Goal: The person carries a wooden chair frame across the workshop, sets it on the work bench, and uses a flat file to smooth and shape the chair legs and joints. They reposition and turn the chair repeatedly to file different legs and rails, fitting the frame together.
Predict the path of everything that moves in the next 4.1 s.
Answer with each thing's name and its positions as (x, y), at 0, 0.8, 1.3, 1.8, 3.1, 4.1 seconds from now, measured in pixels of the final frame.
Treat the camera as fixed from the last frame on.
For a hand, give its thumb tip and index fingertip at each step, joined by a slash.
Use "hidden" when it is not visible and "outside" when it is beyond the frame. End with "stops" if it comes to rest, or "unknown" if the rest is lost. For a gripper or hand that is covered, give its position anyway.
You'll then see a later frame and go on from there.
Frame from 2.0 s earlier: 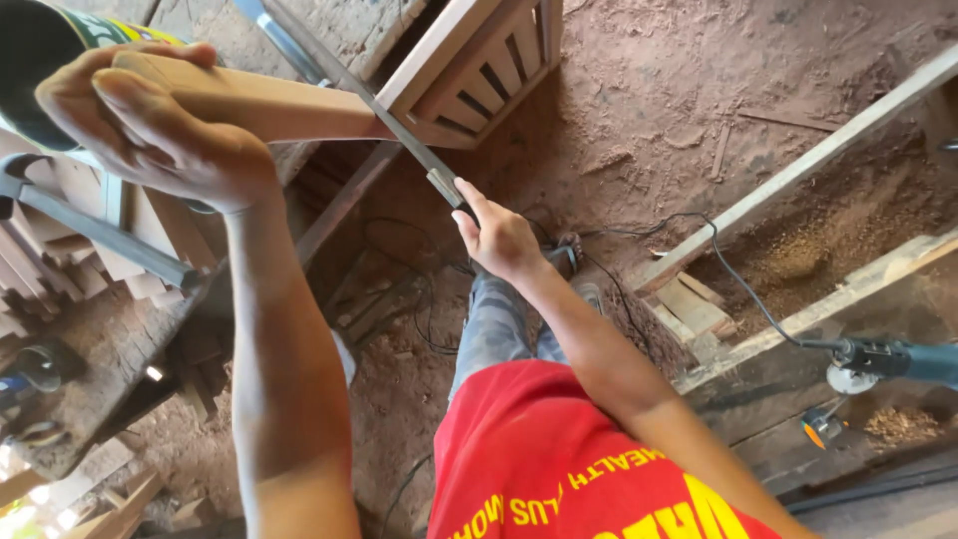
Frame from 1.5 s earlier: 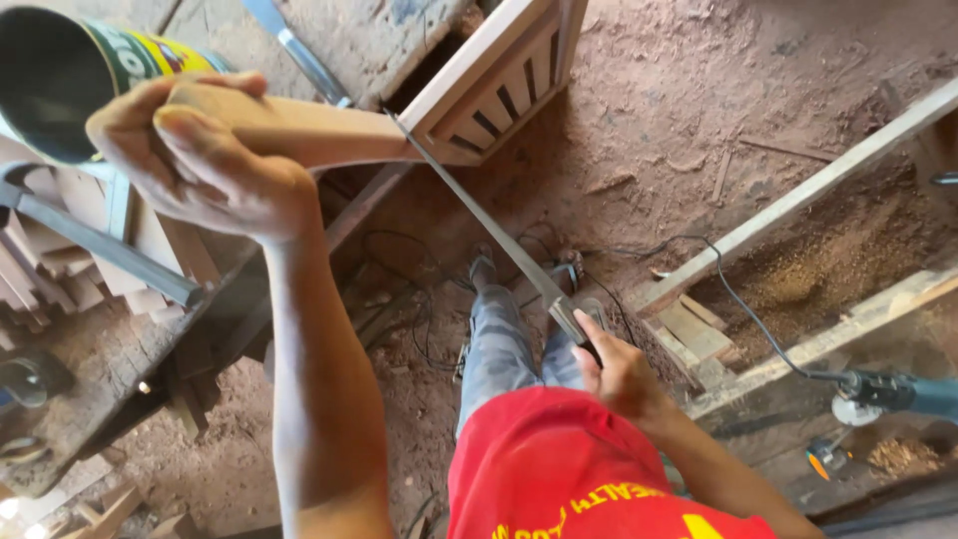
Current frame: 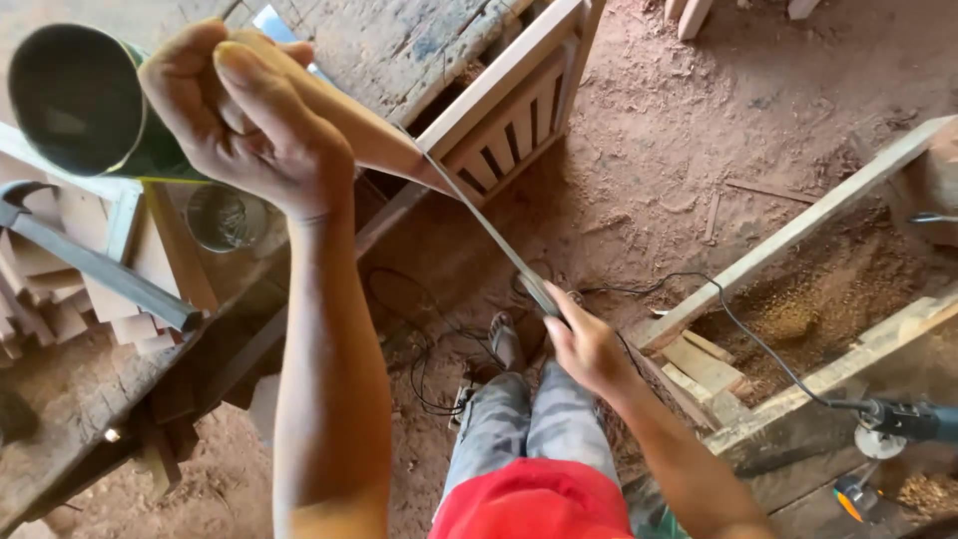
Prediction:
wooden slatted chair back frame: (479, 102) (534, 72) (535, 83) (546, 44) (553, 82) (546, 76)
hand saw with black handle: (486, 228) (482, 198) (436, 153) (453, 134) (467, 154) (471, 151)
left hand: (224, 56)/(224, 29) (219, 22)/outside (207, 6)/outside (259, 22)/outside (239, 23)/outside (225, 19)/outside
right hand: (552, 323)/(553, 284) (567, 308)/(570, 270) (518, 248)/(520, 217) (513, 249)/(520, 206) (552, 275)/(555, 237) (550, 267)/(552, 228)

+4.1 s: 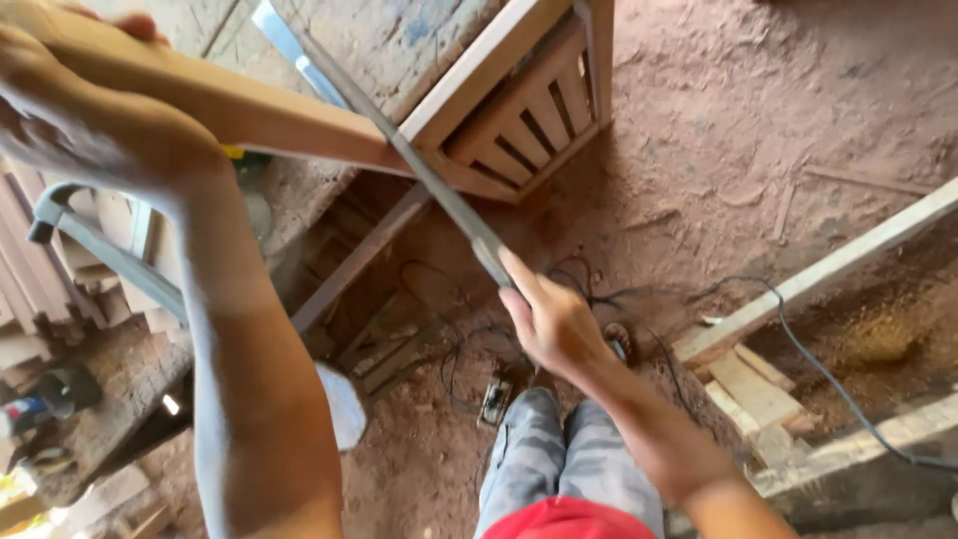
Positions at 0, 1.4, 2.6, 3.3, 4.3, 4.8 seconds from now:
wooden slatted chair back frame: (472, 87) (446, 112) (514, 89) (487, 115) (491, 117) (479, 123)
hand saw with black handle: (419, 168) (620, 322) (733, 235) (656, 132) (669, 136) outside
left hand: outside/(11, 17) outside (550, 63)/(527, 57) (559, 32)/(537, 47) (564, 30)/(543, 49) (565, 54)/(539, 58)
right hand: (514, 296)/(513, 253) (669, 440)/(675, 396) (834, 414)/(845, 366) (712, 240)/(716, 199) (774, 267)/(757, 224) (675, 123)/(662, 85)

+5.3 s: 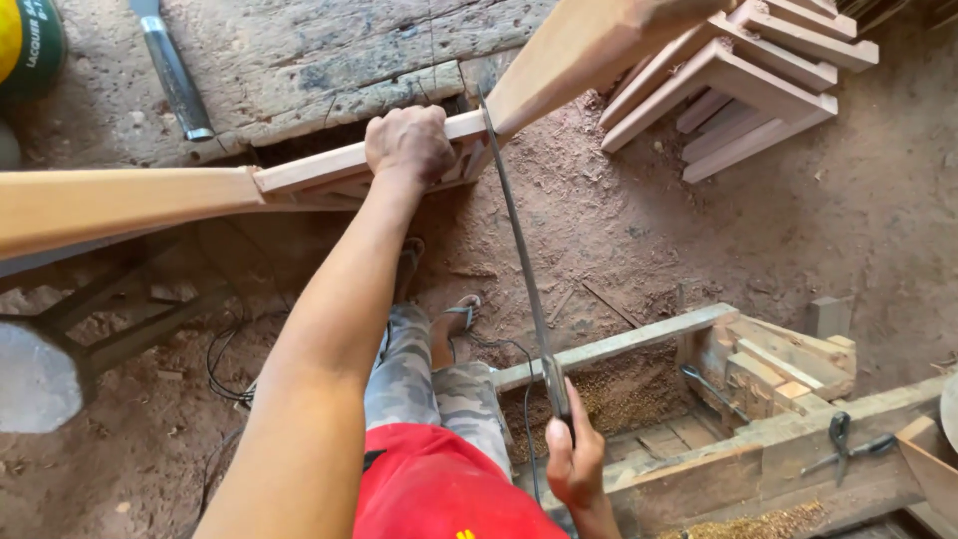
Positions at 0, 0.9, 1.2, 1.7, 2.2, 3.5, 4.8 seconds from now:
wooden slatted chair back frame: (374, 162) (384, 170) (453, 171) hidden hidden (385, 153) (390, 141)
hand saw with black handle: (527, 269) (512, 152) (546, 80) (582, 25) (582, 61) (513, 190) (523, 121)
left hand: (437, 139)/(437, 143) (448, 156)/(442, 144) (476, 151)/(454, 132) unknown
right hand: (555, 416)/(561, 370) (512, 223)/(520, 186) (554, 249)/(559, 205) (566, 243)/(573, 199) (565, 245)/(582, 204) (516, 292)/(528, 259) (531, 223)/(540, 179)

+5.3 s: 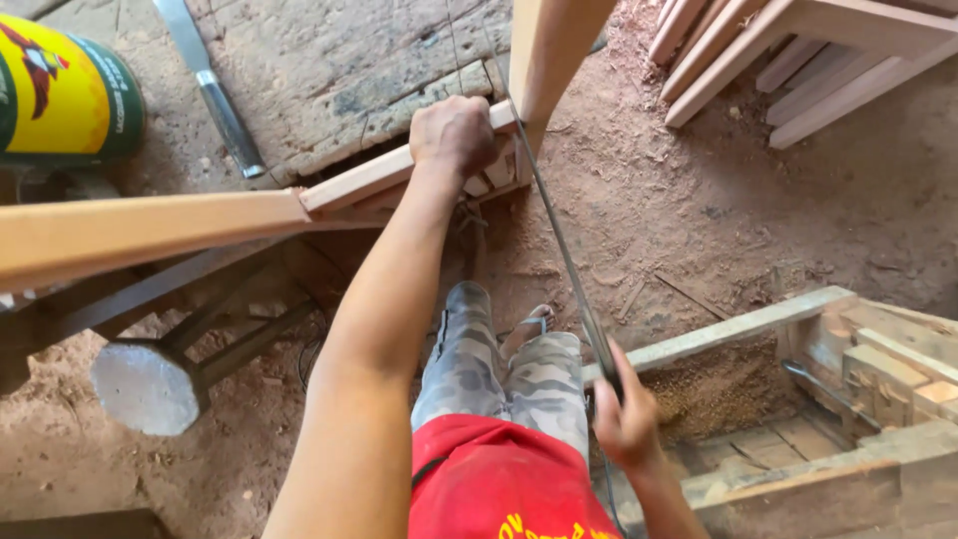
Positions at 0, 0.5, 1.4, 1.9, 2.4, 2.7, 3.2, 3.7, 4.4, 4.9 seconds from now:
hand saw with black handle: (566, 258) (522, 156) (569, 280) (507, 130) (541, 224) (551, 240) (516, 119) (553, 210) (525, 125) (527, 130)
left hand: (502, 132)/(474, 132) (495, 152)/(478, 148) (497, 142)/(475, 137) (490, 159)/(469, 149) (484, 139)/(471, 139) (491, 135)/(470, 132) (500, 143)/(473, 137) (494, 127)/(474, 125) (499, 143)/(471, 131) (495, 140)/(476, 131)
right hand: (598, 375)/(603, 334) (549, 250)/(553, 215) (598, 391)/(608, 354) (526, 221)/(536, 181) (561, 310)/(569, 275) (574, 340)/(585, 305) (536, 218)/(544, 180) (584, 325)/(590, 288) (550, 246)/(552, 204) (550, 239)/(560, 199)

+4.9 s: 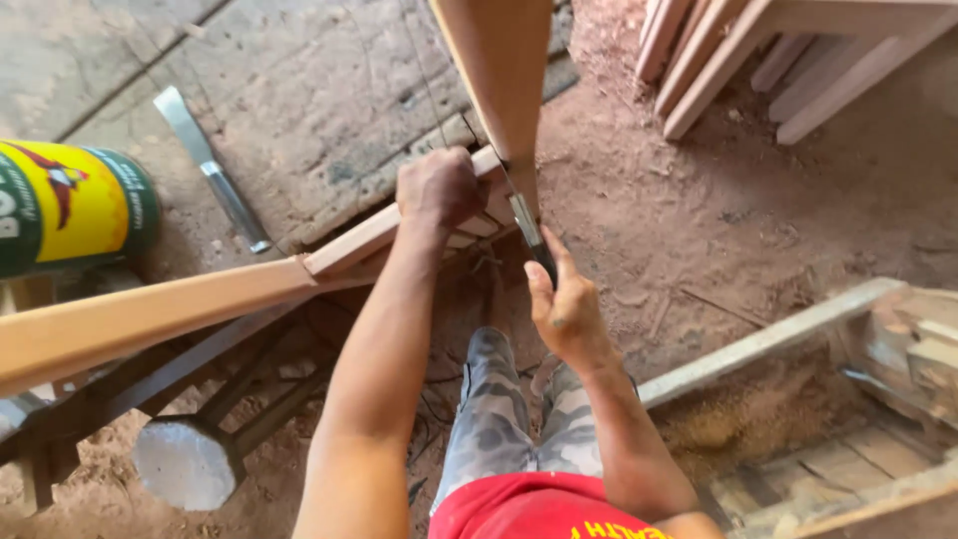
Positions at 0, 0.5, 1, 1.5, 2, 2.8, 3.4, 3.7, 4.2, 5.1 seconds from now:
wooden slatted chair back frame: (401, 217) (394, 211) (390, 237) (408, 262) (489, 357) (580, 342) (600, 321) (600, 341) (602, 385) (695, 427)
hand saw with black handle: (501, 168) (660, 436) (718, 177) outside outside stops
left hand: (479, 179)/(460, 172) (428, 187)/(426, 165) (116, 408)/(100, 370) (63, 473)/(123, 397) outside outside (462, 442)/(469, 433) (480, 386)/(489, 388) (512, 410)/(506, 421) (611, 386)/(581, 357)
right hand: (538, 274)/(544, 232) outside/(730, 505) (703, 301)/(708, 253) (587, 87)/(564, 42) (727, 180)/(664, 175) (725, 310)/(696, 304) (725, 286)/(700, 308) (695, 264)/(675, 295) (628, 319)/(646, 311) (789, 450)/(809, 438)

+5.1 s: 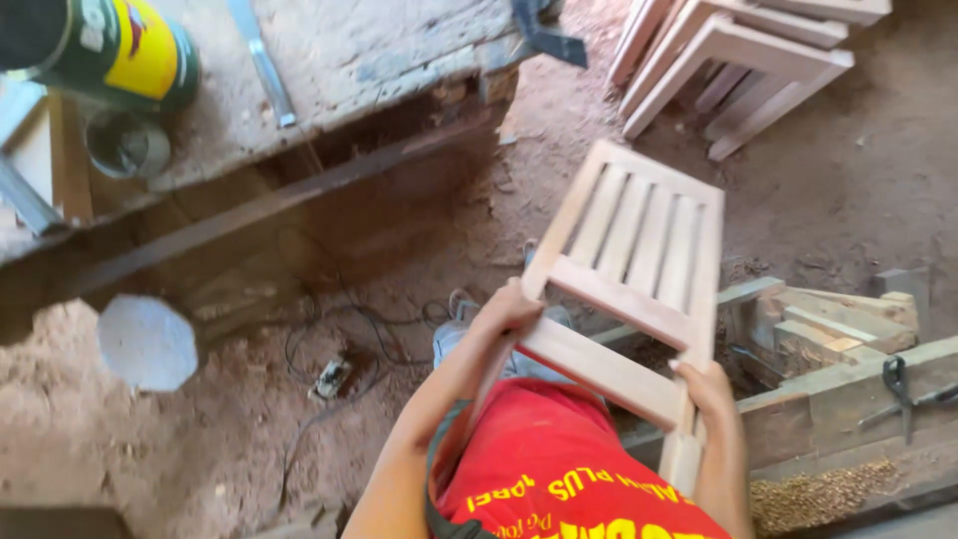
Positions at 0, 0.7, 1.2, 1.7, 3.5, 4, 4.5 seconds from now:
wooden slatted chair back frame: (602, 368) (784, 249) outside outside outside outside outside
left hand: (542, 306)/(520, 289) (556, 157)/outside unknown
right hand: (665, 366)/(681, 365) outside outside outside outside (507, 37)/(534, 2) (472, 48)/(490, 4)

